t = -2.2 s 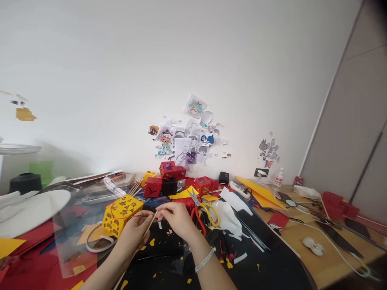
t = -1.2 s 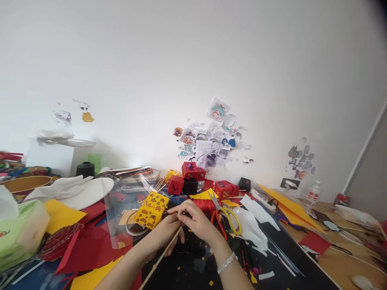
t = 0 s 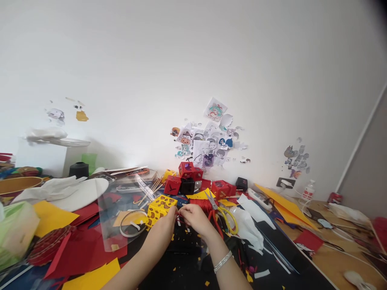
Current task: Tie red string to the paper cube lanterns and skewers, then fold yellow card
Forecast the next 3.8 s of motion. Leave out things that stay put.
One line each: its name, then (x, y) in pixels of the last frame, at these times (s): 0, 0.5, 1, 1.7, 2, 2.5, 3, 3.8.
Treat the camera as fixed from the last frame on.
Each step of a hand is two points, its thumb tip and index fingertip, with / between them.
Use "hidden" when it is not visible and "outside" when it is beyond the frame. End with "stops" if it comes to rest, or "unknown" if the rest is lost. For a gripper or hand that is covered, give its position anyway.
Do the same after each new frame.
right hand: (179, 210)/(180, 217) (178, 207)/(179, 215) (185, 200)/(183, 208) (188, 199)/(185, 208) (185, 202)/(183, 210) (176, 208)/(176, 216) (176, 209)/(177, 213) (178, 205)/(179, 213)

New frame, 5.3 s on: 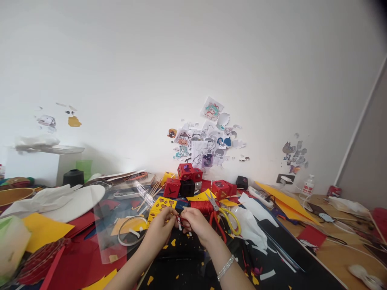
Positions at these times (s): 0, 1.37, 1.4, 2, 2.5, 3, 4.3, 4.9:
wooden skewer: (151, 263) (157, 250) (157, 250) (156, 251) (154, 253) (154, 253) (160, 247) (161, 244)
left hand: (177, 215)/(176, 215) (176, 208)/(172, 217) (176, 208)/(172, 217) (175, 207)/(170, 216) (171, 206)/(169, 216) (170, 206)/(167, 217) (169, 203)/(169, 212) (178, 211)/(175, 217)
right hand: (181, 216)/(183, 219) (183, 213)/(185, 212) (183, 213)/(185, 212) (176, 212)/(176, 221) (172, 217)/(173, 218) (172, 219)/(173, 221) (176, 214)/(177, 219) (177, 213)/(177, 219)

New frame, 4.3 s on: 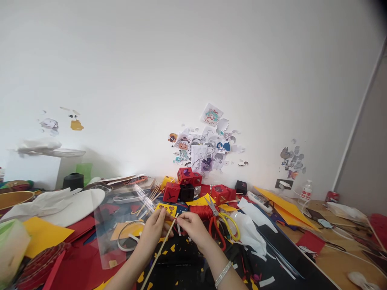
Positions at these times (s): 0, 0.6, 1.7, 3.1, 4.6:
wooden skewer: (160, 251) (162, 248) (171, 258) (167, 264) (145, 262)
left hand: (170, 207)/(170, 216) (179, 216)/(176, 222) (171, 209)/(173, 213) (177, 220)/(175, 214) (177, 216)/(170, 226)

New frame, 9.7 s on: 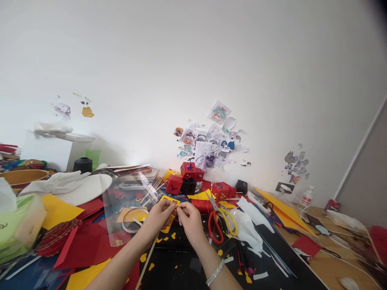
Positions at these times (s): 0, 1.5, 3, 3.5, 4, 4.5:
wooden skewer: (153, 246) (153, 247) (158, 232) (167, 225) (164, 220) (157, 224)
piece of red string: (177, 206) (178, 206) (188, 194) (187, 192) (195, 196) (189, 201)
left hand: (179, 201)/(174, 210) (177, 200)/(173, 209) (164, 188)/(169, 186) (172, 196)/(182, 197) (185, 209)/(175, 222) (184, 207)/(175, 220)
right hand: (177, 208)/(176, 210) (179, 206)/(178, 211) (193, 198)/(194, 194) (192, 200)/(191, 193) (196, 196)/(195, 191) (191, 201)/(188, 197)

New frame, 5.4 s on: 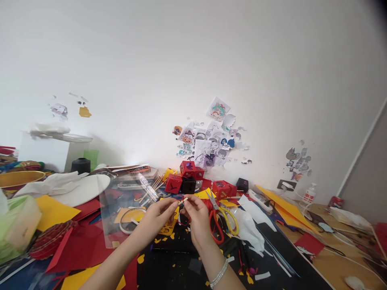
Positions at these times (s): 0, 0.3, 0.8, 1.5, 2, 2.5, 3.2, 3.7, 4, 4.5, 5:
piece of red string: (182, 201) (179, 201) (177, 202) (173, 204) (172, 206) (170, 208) (171, 209) (171, 209) (174, 207) (180, 211) (179, 212)
left hand: (180, 202)/(179, 213) (179, 201)/(178, 207) (176, 198)/(174, 208) (171, 195)/(167, 208) (166, 194)/(164, 205) (167, 195)/(165, 207) (169, 197)/(165, 209) (169, 195)/(164, 208) (172, 195)/(166, 208) (182, 207)/(175, 219) (180, 205)/(174, 218)
right hand: (185, 201)/(185, 197) (181, 203)/(182, 199) (180, 203)/(178, 201) (176, 207)/(175, 205) (175, 211)/(174, 204) (174, 210)/(169, 211) (172, 213)/(167, 214) (174, 214)/(168, 213) (176, 211)/(171, 212) (183, 205)/(179, 203) (182, 206)/(178, 206)

